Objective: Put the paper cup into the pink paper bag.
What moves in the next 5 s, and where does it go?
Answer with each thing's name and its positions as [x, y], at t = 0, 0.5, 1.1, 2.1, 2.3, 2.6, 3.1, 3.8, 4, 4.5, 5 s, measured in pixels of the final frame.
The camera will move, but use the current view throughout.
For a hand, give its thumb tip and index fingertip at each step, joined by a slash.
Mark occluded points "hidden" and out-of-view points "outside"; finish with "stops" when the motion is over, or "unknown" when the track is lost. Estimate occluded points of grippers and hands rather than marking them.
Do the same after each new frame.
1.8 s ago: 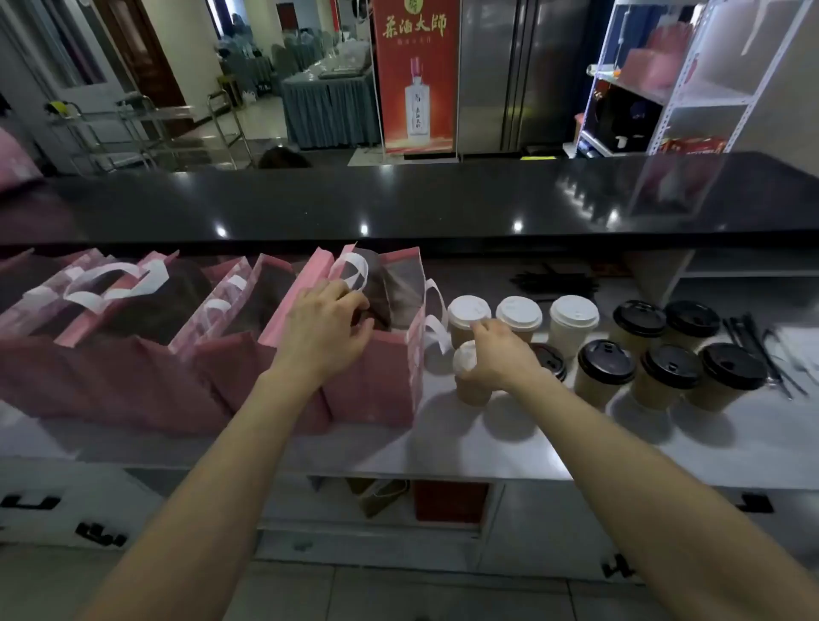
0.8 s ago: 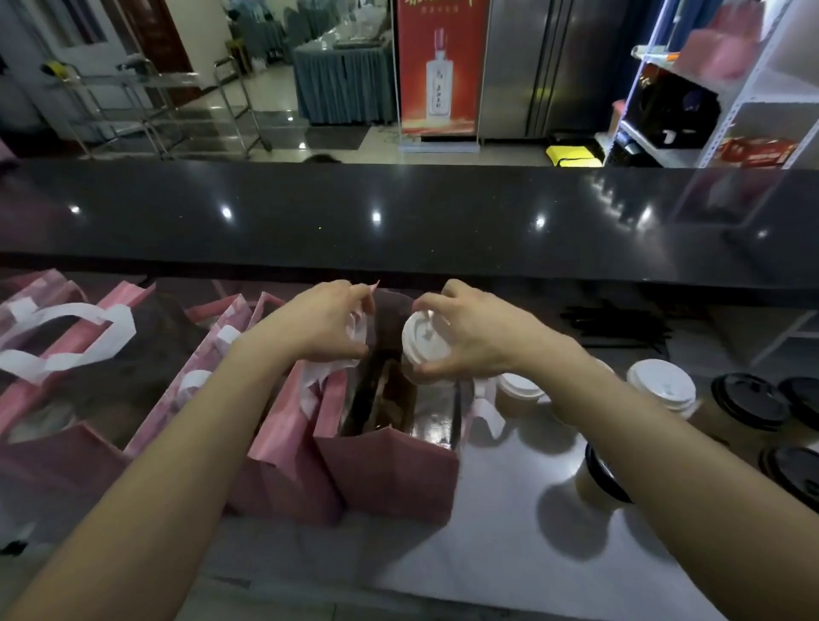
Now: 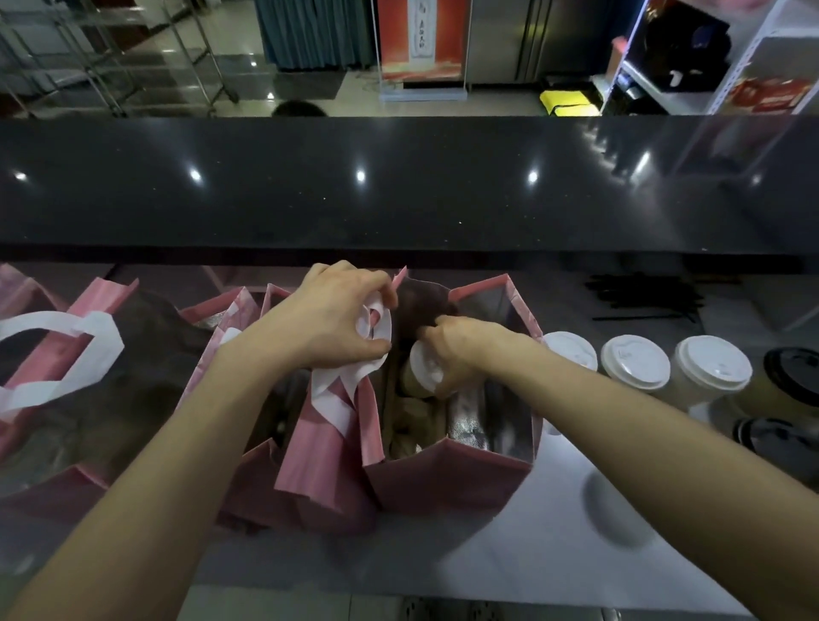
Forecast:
paper cup with white lid: [424, 371] [444, 379] [441, 371] stops
paper cup with white lid: [566, 356] [566, 356] [566, 356] [523, 300] [478, 377] [463, 418] [449, 424] [447, 429] [460, 429] stops
pink paper bag with cat print: [448, 407] [451, 410] [447, 413] [432, 413] [436, 412] [443, 408] [453, 405] [464, 408] [449, 408] [468, 398] [468, 416]
left hand: [389, 337]/[392, 303] [397, 341]/[397, 303] [432, 329]/[424, 290] [442, 395]/[448, 316] [431, 414]/[438, 311] [429, 446]/[428, 310] [416, 480]/[432, 308] [412, 468]/[421, 324] [418, 455]/[424, 325] [439, 433]/[455, 436] [445, 391]/[477, 395]
right hand: [433, 393]/[425, 341] [439, 394]/[439, 337] [473, 327]/[465, 315] [510, 308]/[504, 236] [472, 408]/[446, 333] [474, 446]/[442, 379] [458, 446]/[419, 368] [438, 452]/[431, 387] [470, 296]/[476, 264] [583, 314]/[566, 315] [614, 389]/[647, 416]

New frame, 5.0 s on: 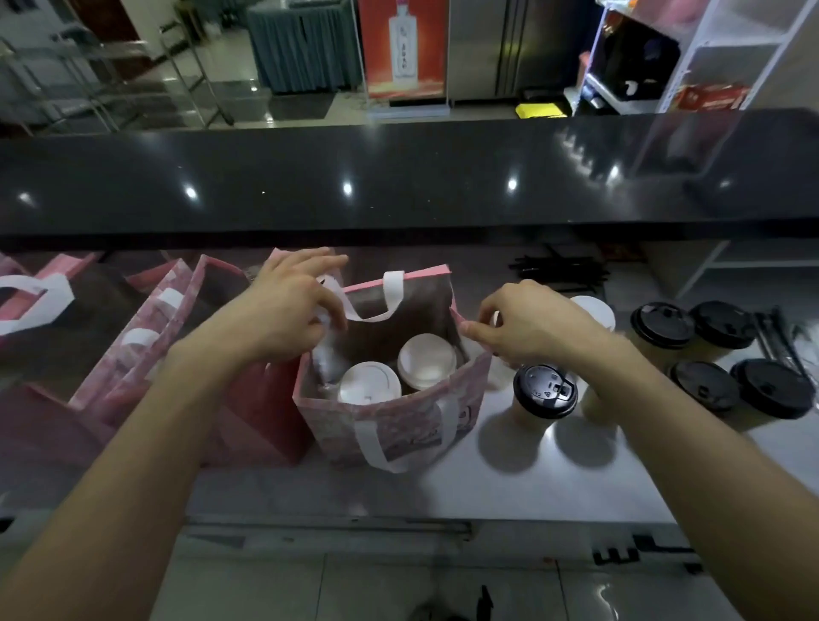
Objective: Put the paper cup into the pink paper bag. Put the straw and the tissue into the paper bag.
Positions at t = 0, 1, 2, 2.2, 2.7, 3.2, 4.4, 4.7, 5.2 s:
pink paper bag with cat print: [394, 378] [353, 374] stops
wrapped black straws: [791, 341] outside outside outside outside outside outside outside outside
left hand: [324, 325]/[351, 330] [730, 339]/[718, 322] [774, 298]/[768, 314] [793, 303]/[789, 318] [802, 294]/[805, 307] outside outside outside outside
right hand: [459, 322]/[490, 344] outside [812, 373]/[807, 375] outside outside outside outside outside outside

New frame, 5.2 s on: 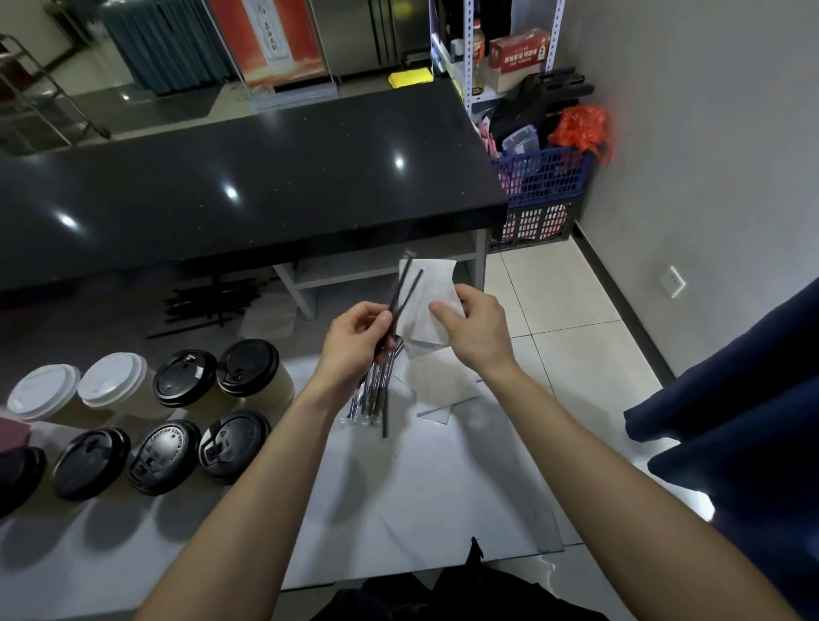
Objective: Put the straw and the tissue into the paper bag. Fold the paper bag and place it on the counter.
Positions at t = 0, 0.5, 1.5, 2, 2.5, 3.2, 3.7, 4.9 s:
pink paper bag with cat print: [12, 435] [12, 435] [12, 435] [62, 444] [92, 431] [90, 444] [83, 436] [99, 409]
wrapped black straws: [399, 303] [414, 299] outside outside outside outside outside hidden
white tissue: [426, 300] [408, 288] outside outside outside outside outside hidden
left hand: [386, 317]/[392, 320] [404, 340]/[394, 339] outside outside outside outside outside outside
right hand: [436, 301]/[440, 310] [417, 293]/[419, 296] outside outside outside outside outside outside

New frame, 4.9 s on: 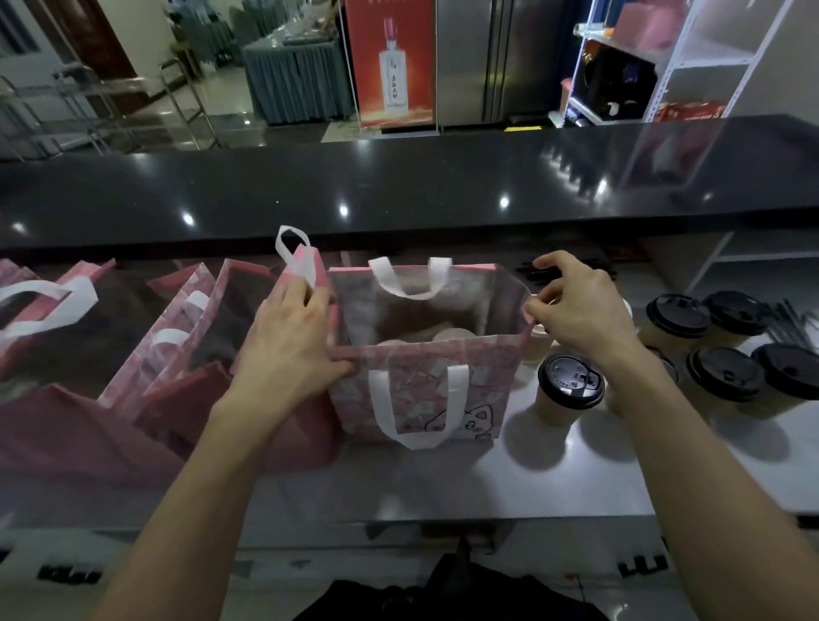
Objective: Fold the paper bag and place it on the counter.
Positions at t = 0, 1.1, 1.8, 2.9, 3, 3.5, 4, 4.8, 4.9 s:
left hand: [357, 366]/[328, 305] [360, 371]/[359, 321] [368, 315]/[346, 304] [358, 367]/[366, 345] [353, 357]/[368, 320] [348, 337]/[356, 295] [357, 326]/[337, 281] [342, 300]/[335, 285] [338, 303]/[325, 280]
right hand: [532, 304]/[535, 265] [509, 360]/[500, 321] [498, 325]/[508, 290] [481, 387]/[477, 345] [494, 367]/[489, 323] [485, 332]/[491, 303] [488, 328]/[481, 293] [490, 324]/[486, 300] [489, 324]/[485, 301]

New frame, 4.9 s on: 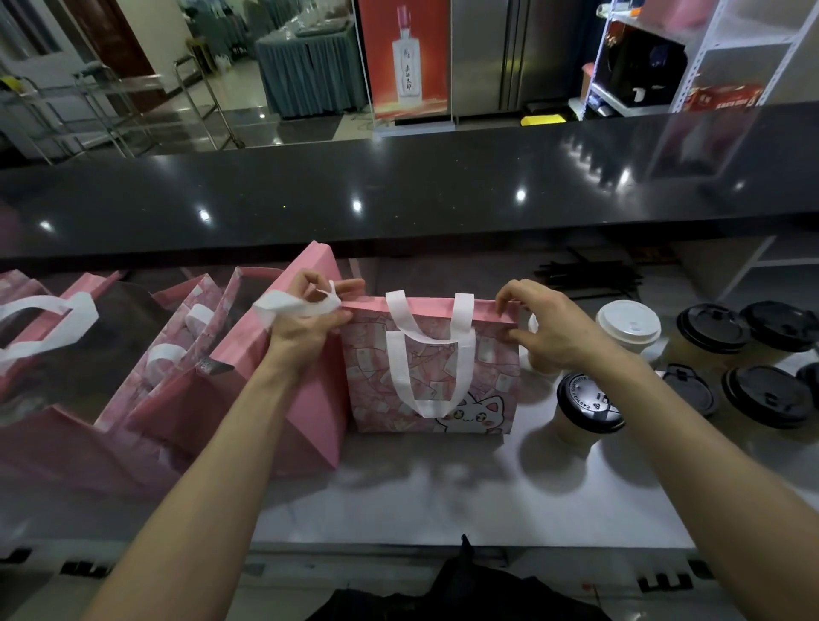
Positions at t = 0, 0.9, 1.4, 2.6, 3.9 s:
left hand: [345, 316]/[330, 294] [322, 293]/[282, 303] [349, 308]/[338, 273] [371, 323]/[352, 306] [366, 303]/[366, 296]
right hand: [504, 338]/[500, 315] [503, 336]/[498, 308] [504, 335]/[494, 305] [490, 316]/[491, 296] [501, 313]/[495, 304]

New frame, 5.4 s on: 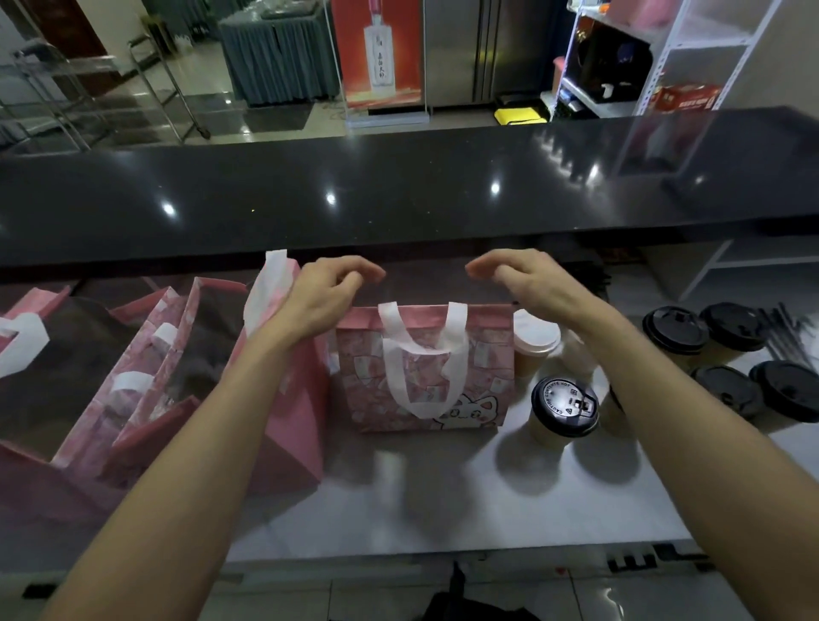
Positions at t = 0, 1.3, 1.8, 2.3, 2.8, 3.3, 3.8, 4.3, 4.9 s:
pink paper bag with cat print: [426, 368] [415, 375] [408, 381] [420, 396] [431, 391] [419, 388] [570, 229] outside outside
left hand: [356, 277]/[382, 274] [356, 330]/[356, 317] [342, 319]/[360, 318] [332, 326]/[341, 280] [374, 480]/[372, 373] [393, 478]/[367, 385] [509, 339]/[475, 205] [743, 200]/[727, 94] outside/[812, 86]
right hand: [484, 276]/[464, 272] [479, 333]/[470, 334] [466, 333]/[465, 336] [440, 375]/[471, 394] [427, 499]/[470, 381] [433, 482]/[467, 373] [568, 356]/[627, 205] [816, 196]/outside outside

